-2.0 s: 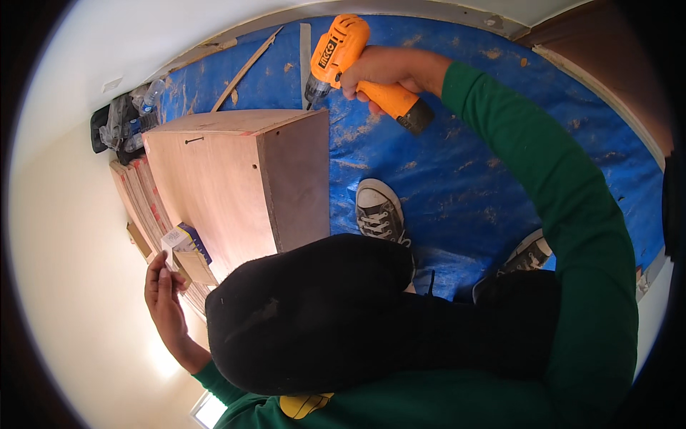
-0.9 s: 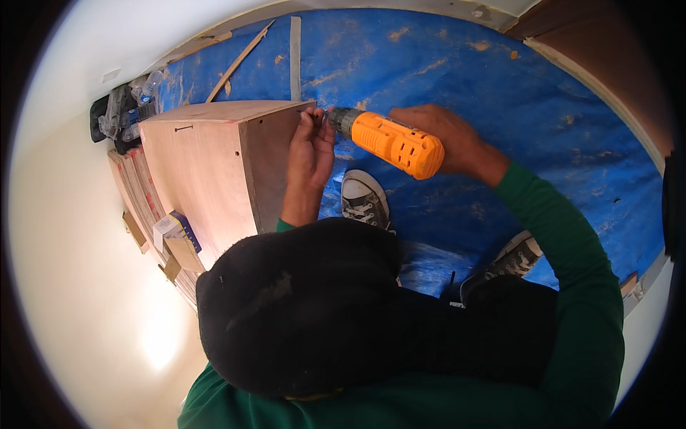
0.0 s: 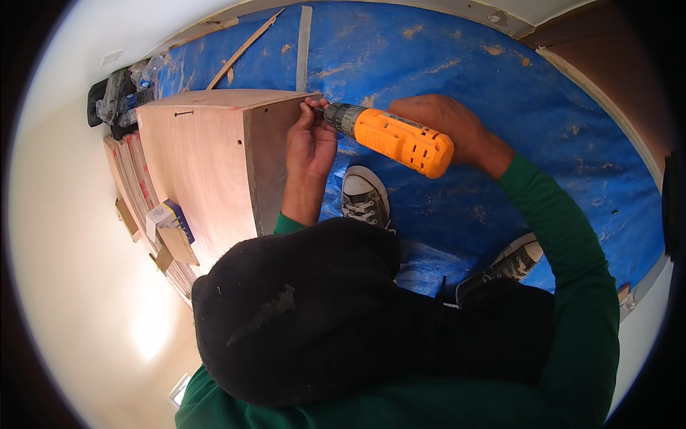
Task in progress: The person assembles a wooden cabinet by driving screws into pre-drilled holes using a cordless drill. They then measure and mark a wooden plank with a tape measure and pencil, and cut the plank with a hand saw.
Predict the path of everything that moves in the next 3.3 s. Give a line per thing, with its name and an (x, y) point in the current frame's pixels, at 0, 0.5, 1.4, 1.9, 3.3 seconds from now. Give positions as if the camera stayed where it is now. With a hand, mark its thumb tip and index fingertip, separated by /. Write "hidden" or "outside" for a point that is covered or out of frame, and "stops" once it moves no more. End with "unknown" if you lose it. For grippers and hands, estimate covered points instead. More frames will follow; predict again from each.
left hand: (299, 103)/(308, 99) (301, 102)/(309, 99) (306, 103)/(312, 98) (301, 103)/(309, 101) (256, 99)/(262, 103)
right hand: (399, 143)/(400, 125) (397, 145)/(399, 126) (403, 138)/(398, 121) (402, 134)/(395, 120) (401, 127)/(386, 107)

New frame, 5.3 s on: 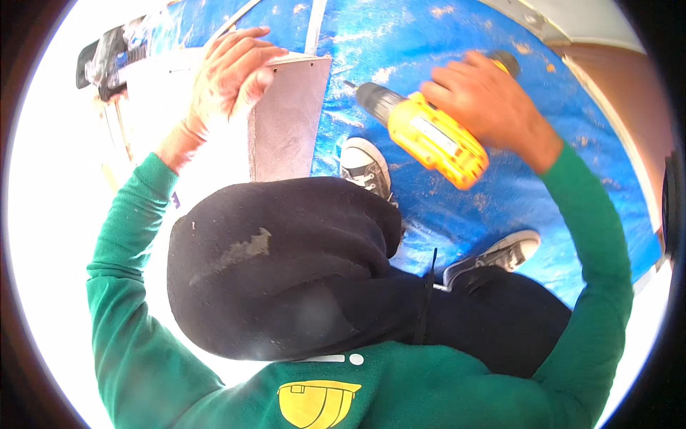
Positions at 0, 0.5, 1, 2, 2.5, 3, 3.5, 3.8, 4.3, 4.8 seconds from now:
orange cordless drill: (429, 131) (464, 129) (581, 345) (147, 99) (149, 101) (157, 100) (161, 101) (157, 105) (165, 93) (165, 119)
black screw: (179, 66) (179, 66) (179, 66) (205, 61) (201, 63) (200, 61) (191, 68) (198, 66) (187, 65) (187, 65)
left hand: (273, 74)/(276, 53) (284, 96)/(293, 64) (300, 81)/(312, 54) (230, 62)/(233, 55) (229, 65)/(231, 54) (229, 63)/(233, 54) (225, 65)/(230, 56) (231, 66)/(234, 54) (200, 51)/(207, 29) (173, 61)/(180, 55)
right hand: (433, 101)/(427, 93) (490, 118)/(485, 88) (501, 288)/(607, 233) (145, 142)/(163, 125) (146, 142)/(165, 127) (149, 137)/(172, 104) (153, 140)/(175, 111) (151, 140)/(170, 113) (157, 130)/(178, 101) (156, 163)/(173, 110)

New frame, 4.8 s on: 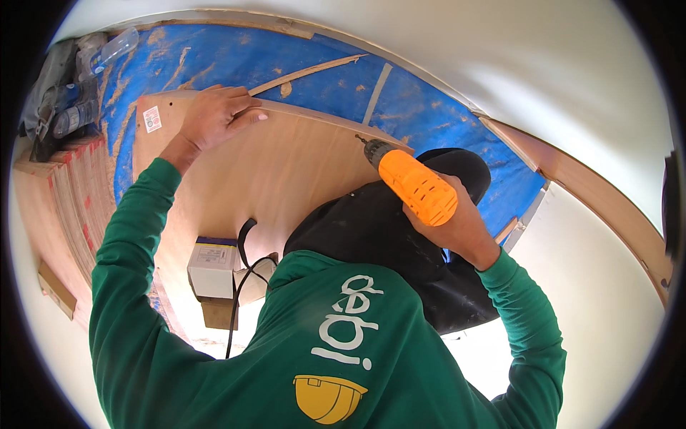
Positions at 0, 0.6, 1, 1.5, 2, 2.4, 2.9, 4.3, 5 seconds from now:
orange cordless drill: (413, 182) (407, 193) (396, 196) (391, 190) (466, 209) (557, 310) (504, 291) hidden hidden
small white and blue screw box: (213, 268) (213, 268) (213, 268) (213, 268) (213, 268) hidden hidden (196, 251) (53, 221)
left hand: (261, 114)/(253, 107) (310, 132)/(304, 120) (312, 134)/(304, 123) (311, 135)/(305, 122) (308, 121)/(298, 118) (331, 122)/(316, 110) (249, 119)/(242, 97) (170, 240)/(174, 230) (72, 227)/(69, 226)
right hand: (404, 212)/(410, 177) (399, 211)/(415, 195) (397, 210)/(411, 190) (398, 200)/(409, 182) (461, 210)/(472, 187) (542, 289)/(553, 286) (493, 266)/(491, 262) (439, 244)/(441, 239) (439, 241)/(441, 235)

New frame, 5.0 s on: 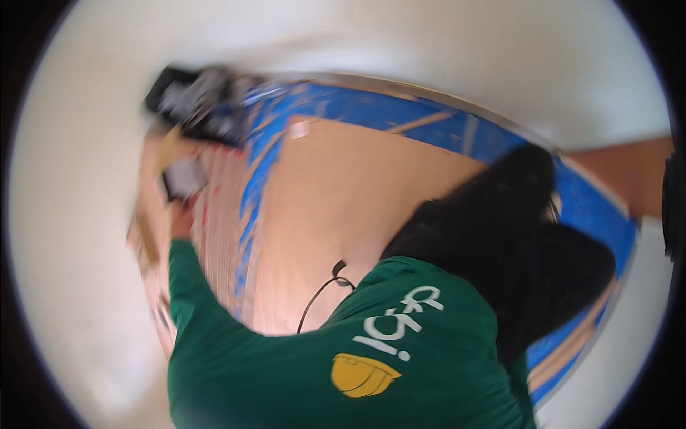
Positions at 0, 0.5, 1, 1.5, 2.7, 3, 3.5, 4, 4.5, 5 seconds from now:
small white and blue screw box: (183, 177) hidden hidden hidden hidden hidden hidden (160, 184) stops
left hand: (194, 197)/(191, 199) (250, 150)/(241, 149) (499, 134)/(506, 111) (489, 145)/(504, 134) unknown
right hand: (534, 288)/(537, 284) (507, 308)/(510, 304) (465, 337)/(467, 333) (447, 346)/(437, 343) (434, 405)/(433, 411) (384, 352)/(382, 365) (386, 336)/(388, 351) (392, 347)/(389, 364) (403, 347)/(395, 363) (272, 337)/(256, 337)

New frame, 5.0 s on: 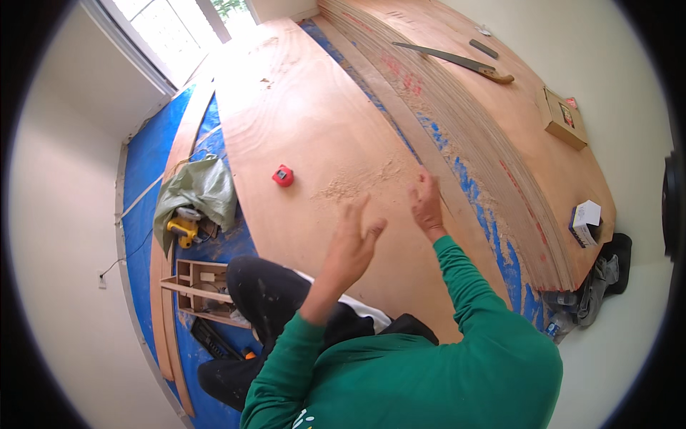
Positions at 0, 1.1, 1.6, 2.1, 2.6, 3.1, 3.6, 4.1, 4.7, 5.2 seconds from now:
hand saw with wooden handle: (459, 61) (458, 64) (395, 96) (347, 154) (330, 154) stops
yellow pencil: hidden hidden hidden hidden hidden hidden hidden (467, 37) (397, 129) (379, 139)
left hand: (383, 224)/(366, 195) (422, 239)/(414, 213) (418, 226)/(416, 205) (200, 337)/(191, 329) (372, 246)/(361, 213) (401, 141)/(380, 124) (395, 142)/(380, 126) (400, 141)/(384, 125) (385, 121)/(382, 114) (203, 193)/(135, 169)
right hand: (409, 188)/(420, 170) (503, 94)/(507, 86) (422, 161)/(429, 163) (376, 200)/(387, 192) (455, 126)/(474, 118) (498, 148)/(508, 127) (469, 74)/(475, 75) (466, 41)/(472, 43) (398, 134)/(397, 130) (377, 154)/(373, 146)

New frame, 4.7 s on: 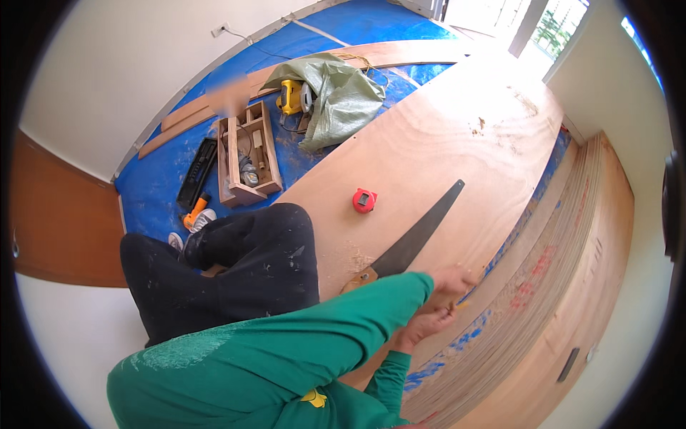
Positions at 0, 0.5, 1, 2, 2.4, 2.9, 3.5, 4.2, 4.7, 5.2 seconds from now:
yellow pencil: (459, 306) (443, 289) hidden hidden hidden hidden (264, 93) (260, 97) (262, 94) (261, 141)
long wooden plank: (295, 69) (295, 69) (295, 69) (295, 69) (295, 69) (295, 69) (295, 69) (269, 82) (227, 78) (201, 127)
left hand: (465, 291)/(476, 282) (98, 341)/(76, 228) (89, 378)/(51, 332) (170, 164)/(167, 160) (192, 190)/(189, 184) (194, 155)/(188, 150) (206, 120)/(197, 112) (198, 123)/(201, 99) (163, 113)/(168, 89) (130, 182)/(146, 179)
right hand: (452, 309)/(459, 304) (425, 292)/(434, 285) (431, 319)/(442, 309) (310, 226)/(313, 208) (295, 210)/(304, 192) (247, 119)/(250, 104) (259, 112)/(262, 99) (252, 114)/(255, 102) (254, 113)/(257, 101) (252, 160)/(258, 147)

